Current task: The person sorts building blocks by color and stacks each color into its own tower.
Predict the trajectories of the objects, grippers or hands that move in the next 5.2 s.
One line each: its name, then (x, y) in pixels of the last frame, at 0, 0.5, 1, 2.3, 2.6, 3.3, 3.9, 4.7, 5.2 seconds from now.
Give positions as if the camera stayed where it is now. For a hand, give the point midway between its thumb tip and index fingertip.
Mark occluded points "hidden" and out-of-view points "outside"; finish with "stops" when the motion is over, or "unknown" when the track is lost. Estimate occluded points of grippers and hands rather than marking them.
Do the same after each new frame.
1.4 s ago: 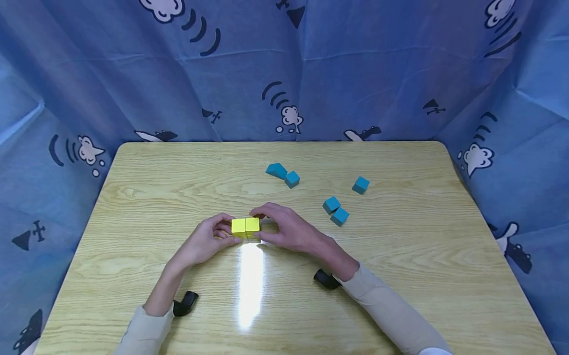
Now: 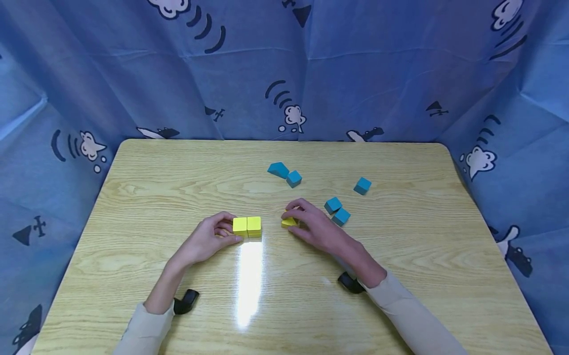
yellow triangular block: (290, 221) (291, 221) (294, 221) (288, 213) (280, 211) (263, 211) (251, 217) (249, 222) (248, 221)
right hand: (295, 224) (295, 226) (297, 224) (294, 213) (288, 211) (271, 212) (258, 217) (257, 221) (257, 222)

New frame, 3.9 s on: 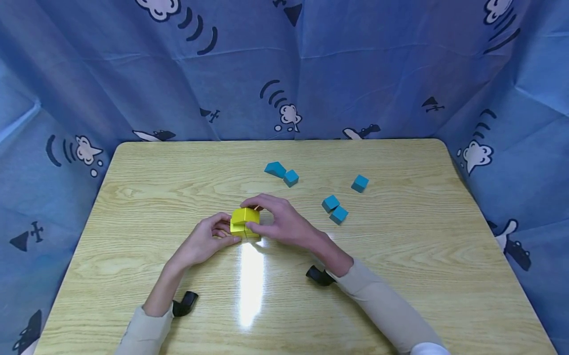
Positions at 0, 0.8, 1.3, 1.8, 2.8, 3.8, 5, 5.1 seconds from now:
left hand: (248, 231) (248, 231) (248, 231) (248, 231) (245, 229) (251, 214) (295, 230) (300, 234)
right hand: (254, 217) (253, 221) (253, 222) (251, 224) (265, 221) (318, 205) (333, 201) (330, 203)

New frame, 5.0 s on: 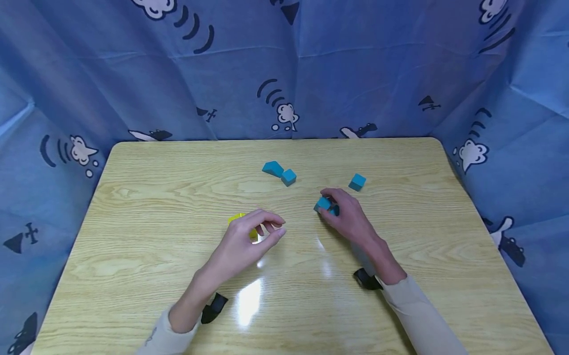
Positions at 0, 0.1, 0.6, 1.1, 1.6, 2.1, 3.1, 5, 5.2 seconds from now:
blue cube: (323, 205) (321, 206) (314, 217) (312, 224) stops
blue cube: (335, 210) (335, 210) (335, 210) (335, 210) (335, 210) (335, 210) (332, 216) (324, 226) (324, 226)
left hand: (293, 230) (298, 233) (313, 239) (314, 233) (313, 230) (316, 228) stops
right hand: (330, 200) (328, 202) (320, 215) (318, 222) (317, 225) (322, 225) (338, 218) (330, 227) (329, 227)

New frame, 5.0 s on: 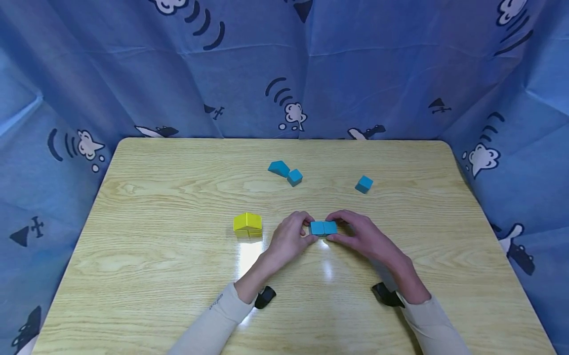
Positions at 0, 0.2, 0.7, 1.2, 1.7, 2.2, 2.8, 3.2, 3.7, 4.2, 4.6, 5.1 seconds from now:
blue cube: (295, 177) (295, 177) (295, 177) (295, 177) (295, 177) (295, 177) (295, 177) (294, 178) (296, 180) (304, 184) (312, 188) (320, 194)
right hand: (336, 229) (336, 229) (338, 217) (337, 200) (328, 188) (320, 179) (307, 177) (304, 177) (304, 180) (312, 185) (319, 189) (328, 194)

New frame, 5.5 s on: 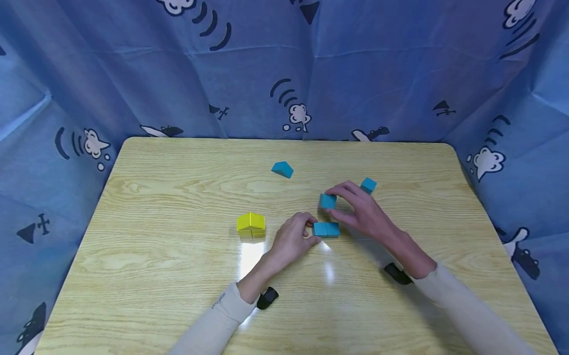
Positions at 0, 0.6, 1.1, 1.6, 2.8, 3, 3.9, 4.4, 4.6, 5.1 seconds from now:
blue cube: (328, 202) (327, 217) (325, 225) stops
right hand: (336, 203) (334, 220) (332, 227) (331, 229) (341, 214) (347, 206) (368, 187) (374, 184) (376, 183) (373, 187)

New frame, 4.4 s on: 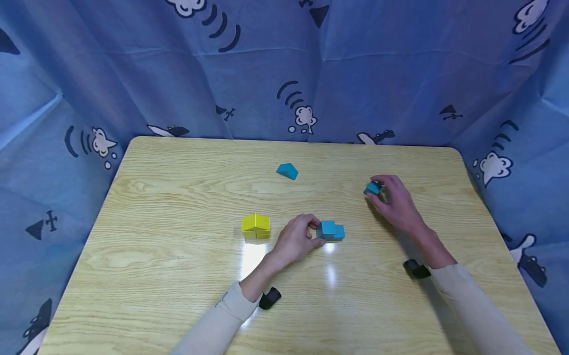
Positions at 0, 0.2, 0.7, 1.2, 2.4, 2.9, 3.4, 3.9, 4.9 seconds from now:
blue cube: (373, 188) (373, 188) (371, 192) (361, 200) (346, 223) (343, 228) stops
right hand: (379, 187) (381, 186) (379, 190) (371, 198) (354, 223) (350, 229) (349, 229) (348, 229) (348, 206)

